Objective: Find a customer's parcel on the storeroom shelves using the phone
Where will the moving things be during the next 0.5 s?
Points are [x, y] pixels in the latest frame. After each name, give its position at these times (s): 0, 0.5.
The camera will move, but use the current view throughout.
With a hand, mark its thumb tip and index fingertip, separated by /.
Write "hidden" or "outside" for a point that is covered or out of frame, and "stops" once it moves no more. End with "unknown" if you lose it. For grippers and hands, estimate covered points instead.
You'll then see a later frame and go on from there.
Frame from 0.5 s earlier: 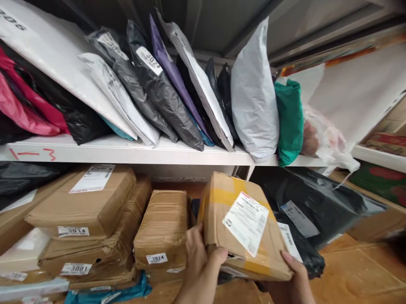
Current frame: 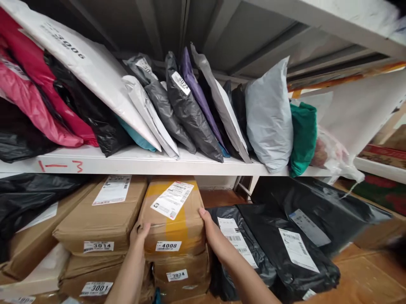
left hand: [142, 217]/[151, 219] [173, 282]/[157, 248]
right hand: [204, 207]/[195, 213] [207, 224]/[200, 216]

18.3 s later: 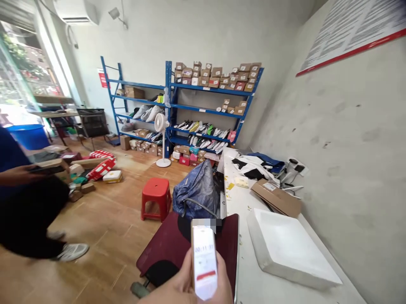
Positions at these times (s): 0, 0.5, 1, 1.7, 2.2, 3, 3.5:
smartphone: [204, 260] [55, 300] outside outside outside outside outside
left hand: outside/[200, 244] outside/[66, 274] outside unknown

